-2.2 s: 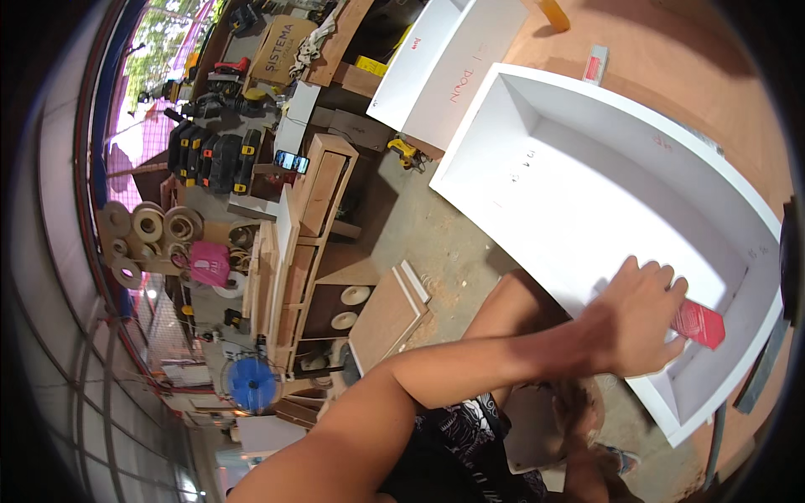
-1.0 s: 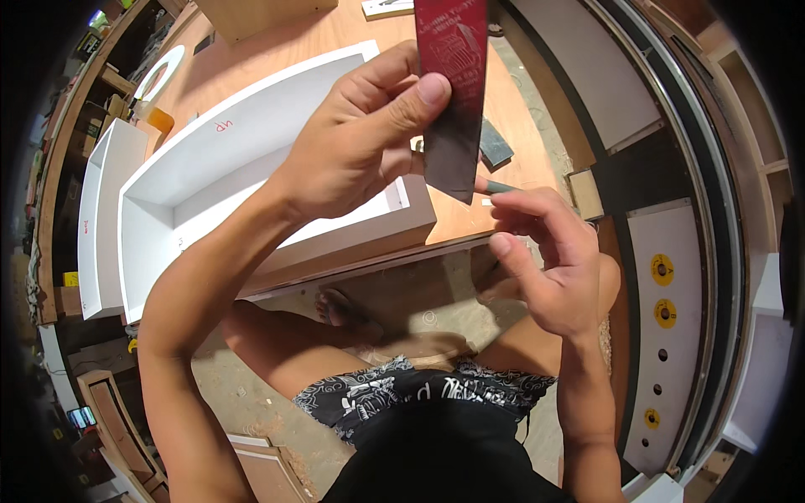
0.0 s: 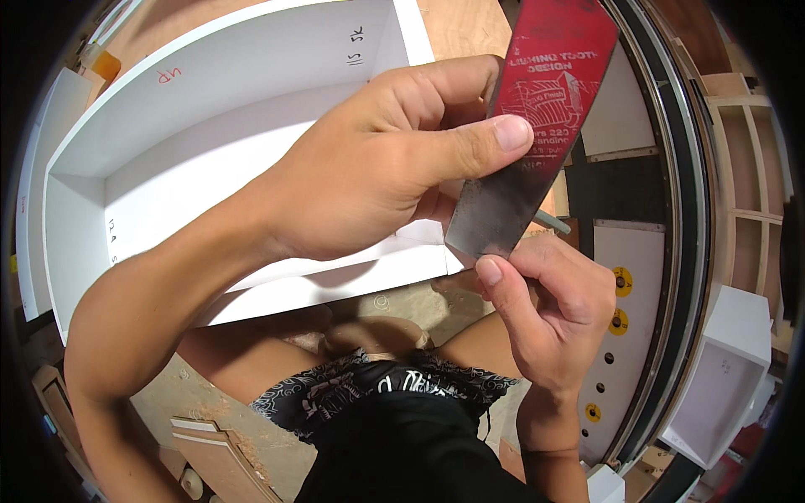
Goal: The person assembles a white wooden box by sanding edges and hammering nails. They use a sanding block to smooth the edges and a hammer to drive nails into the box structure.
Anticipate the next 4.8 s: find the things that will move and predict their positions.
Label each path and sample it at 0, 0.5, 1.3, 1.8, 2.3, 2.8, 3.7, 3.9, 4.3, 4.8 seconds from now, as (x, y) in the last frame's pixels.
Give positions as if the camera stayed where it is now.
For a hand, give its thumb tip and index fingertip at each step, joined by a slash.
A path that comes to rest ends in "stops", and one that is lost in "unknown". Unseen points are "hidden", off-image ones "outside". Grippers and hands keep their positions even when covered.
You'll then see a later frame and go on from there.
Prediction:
red steel scraper blade: (535, 126) (544, 132) (539, 136) (531, 154) (520, 162) (524, 203) (421, 222) (421, 241) (393, 272) (392, 334)
claw hammer with grey handle: (541, 218) (541, 218) (541, 218) (541, 218) (541, 218) (541, 218) (541, 218) (541, 218) (541, 218) (468, 179)
left hand: (523, 129)/(548, 109) (521, 150)/(536, 126) (521, 137)/(525, 140) (498, 213)/(495, 167) (422, 213)/(546, 150) (451, 230)/(505, 203) (438, 247)/(459, 233) (456, 257)/(463, 236) (451, 275)/(439, 250) (450, 290)/(444, 248)
right hand: (480, 264)/(493, 270) (481, 273)/(491, 273) (473, 293)/(488, 276) (472, 287)/(495, 284) (481, 286)/(494, 268) (485, 275)/(494, 274) (467, 271)/(478, 260) (466, 273)/(481, 263) (530, 225)/(529, 198) (463, 192)/(476, 169)

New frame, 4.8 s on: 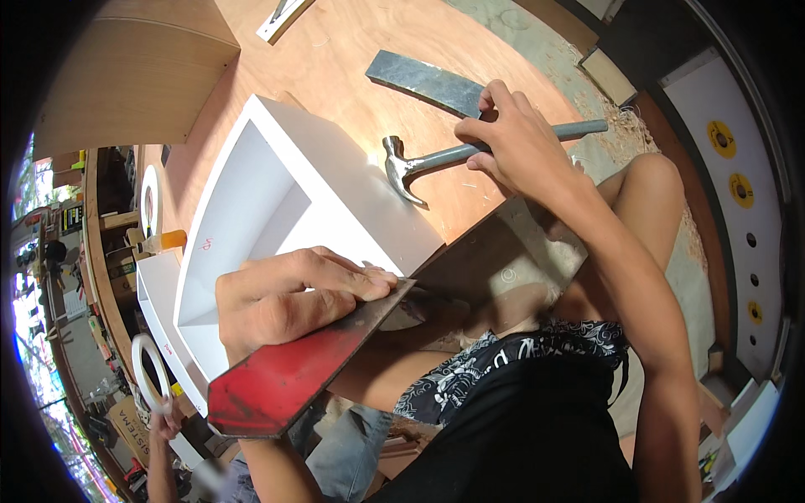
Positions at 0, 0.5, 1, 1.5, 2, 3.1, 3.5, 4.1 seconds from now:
red steel scraper blade: (314, 356) (325, 366) (372, 236) (388, 213) (377, 215) (370, 217) (136, 287) (376, 306)
claw hammer with grey handle: (468, 150) (490, 147) hidden outside hidden hidden (534, 140) (485, 143)
left hand: (371, 311)/(360, 282) (380, 310)/(378, 282) (370, 267)/(382, 251) (381, 258)/(382, 245) (378, 259)/(376, 245) (367, 253)/(370, 230) (188, 299)/(173, 263) (369, 303)/(365, 274)
right hand: (479, 161)/(474, 133) (482, 155)/(491, 138) unknown

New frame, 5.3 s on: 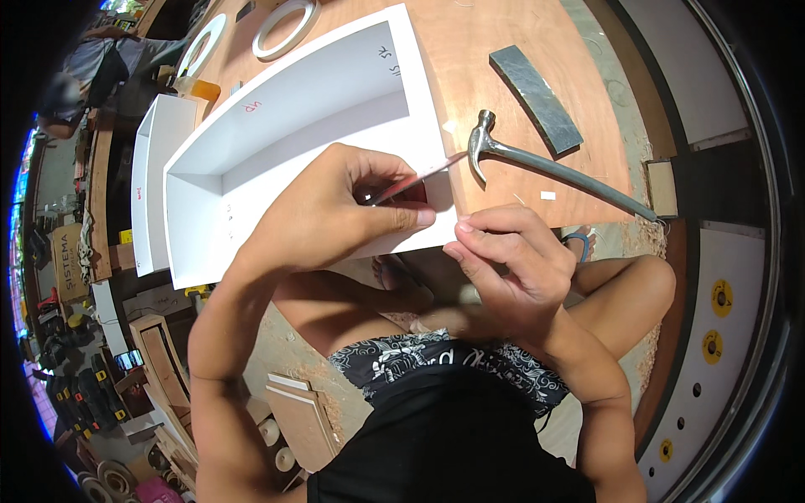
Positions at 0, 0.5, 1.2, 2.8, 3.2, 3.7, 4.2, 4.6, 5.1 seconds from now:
red steel scraper blade: (405, 184) (435, 161) (415, 154) (414, 156) (413, 155) (408, 158) (402, 156) (398, 158) (409, 153)
claw hammer with grey handle: (543, 165) (543, 165) (598, 276) (553, 276) (542, 284) (535, 285) (533, 279) (526, 284) (484, 339)
left hand: (418, 223)/(412, 213) (431, 212)/(410, 206) (447, 201)/(434, 205) (444, 225)/(421, 194) (443, 227)/(418, 193) (460, 232)/(420, 197) (447, 226)/(406, 198) (443, 225)/(400, 195) (446, 223)/(418, 193)
right hand: (450, 246)/(461, 232) (523, 195)/(515, 165) (599, 283)/(588, 230) (548, 287)/(565, 240) (528, 301)/(549, 254) (536, 297)/(558, 249) (522, 290)/(540, 243) (523, 293)/(535, 249) (489, 336)/(493, 301)

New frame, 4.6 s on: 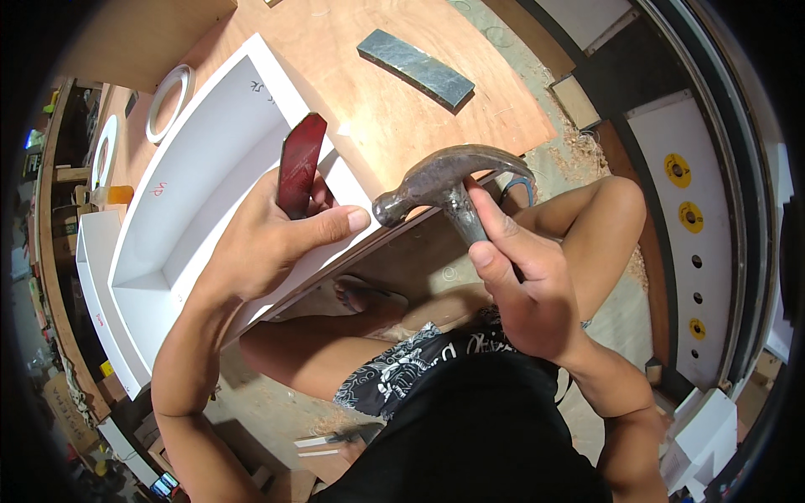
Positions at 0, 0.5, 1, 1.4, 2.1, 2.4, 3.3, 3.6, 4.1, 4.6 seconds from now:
red steel scraper blade: (298, 172) (306, 163) (310, 159) (307, 160) (319, 145) (311, 143) (299, 151) (318, 158) (216, 319) (191, 391)
claw hammer with grey handle: (475, 235) (461, 310) (419, 294) (434, 295) (503, 219) (448, 216) (436, 206) (556, 147) (389, 253) (441, 264)
white wooden box marked UP: (233, 214) (233, 214) (233, 214) (233, 214) (233, 214) (233, 214) (233, 214) (233, 214) (233, 214) (225, 230)
left hand: (366, 217)/(316, 209) (368, 213)/(332, 199) (370, 208)/(326, 202) (370, 209)/(324, 205) (341, 174)/(352, 184) (338, 165)/(346, 180) (321, 151)/(336, 181) (376, 200)/(358, 172) (232, 329)/(204, 333) (174, 380)/(180, 368)
right hand: (477, 247)/(470, 199) (467, 306)/(449, 267) (431, 286)/(411, 270) (438, 292)/(413, 282) (472, 243)/(449, 204) (465, 242)/(424, 215) (450, 230)/(433, 204) (563, 141)/(559, 83) (426, 154)/(405, 135) (277, 4)/(286, 11)

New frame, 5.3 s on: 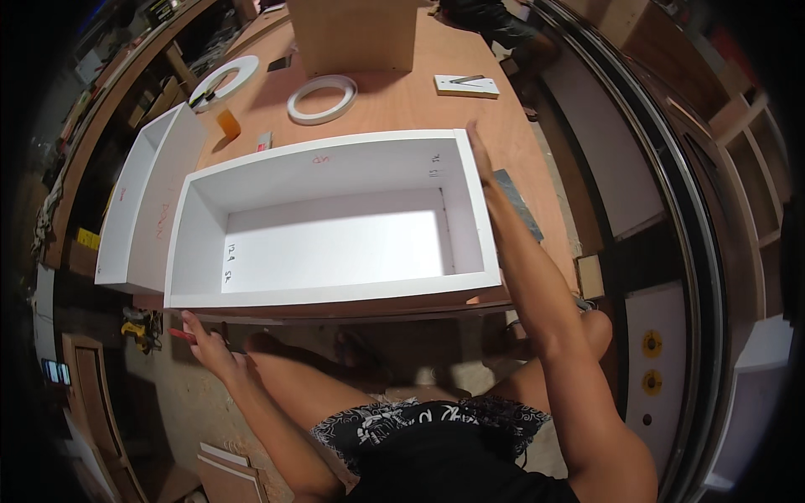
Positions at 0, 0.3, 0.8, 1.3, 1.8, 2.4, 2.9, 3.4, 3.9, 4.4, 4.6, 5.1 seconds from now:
red steel scraper blade: (196, 338) (174, 336) (196, 319) (148, 323) hidden hidden hidden (399, 336) (412, 304) (420, 317) (428, 310) (490, 258)
white wooden box marked UP: (337, 229) (317, 242) (331, 231) (317, 290) (326, 250) (359, 207) (335, 242) (381, 229) (369, 230) stops
left hand: (187, 311)/(189, 307) (175, 320)/(176, 314) (191, 300)/(197, 292) (151, 313)/(161, 293) (148, 282)/(164, 267) (231, 113)/(241, 119) (251, 72)/(244, 80) (377, 328)/(403, 291) (429, 322)/(420, 299) (432, 320)/(422, 301) (438, 318)/(426, 292) (481, 159)/(512, 245)

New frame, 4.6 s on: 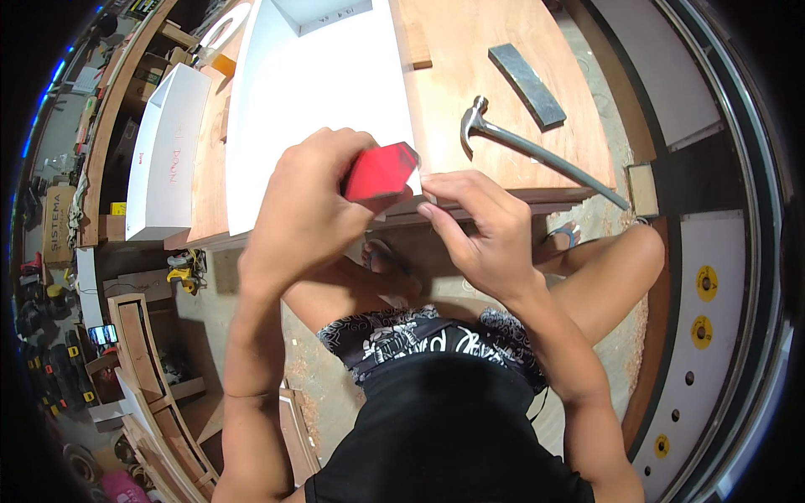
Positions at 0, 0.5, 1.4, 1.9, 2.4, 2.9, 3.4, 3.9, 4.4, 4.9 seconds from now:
red steel scraper blade: (377, 177) (393, 78) (403, 97) (395, 106) (410, 107) (413, 100) (427, 103) (418, 99) (435, 109) (422, 106)
left hand: (393, 187)/(372, 156) outside/(430, 60) (377, 139)/(392, 114) (361, 140)/(380, 133) (377, 144)/(381, 122) (375, 148)/(401, 116) (394, 128)/(439, 86) (386, 133)/(429, 94) (378, 148)/(415, 94) (366, 148)/(388, 131)
right hand: (432, 201)/(430, 179) (421, 182)/(429, 162) (432, 191)/(429, 174) (428, 202)/(415, 176) (440, 214)/(426, 176) (435, 196)/(431, 180) (447, 202)/(457, 194) (441, 201)/(449, 191) (437, 205)/(425, 175) (435, 206)/(421, 177)

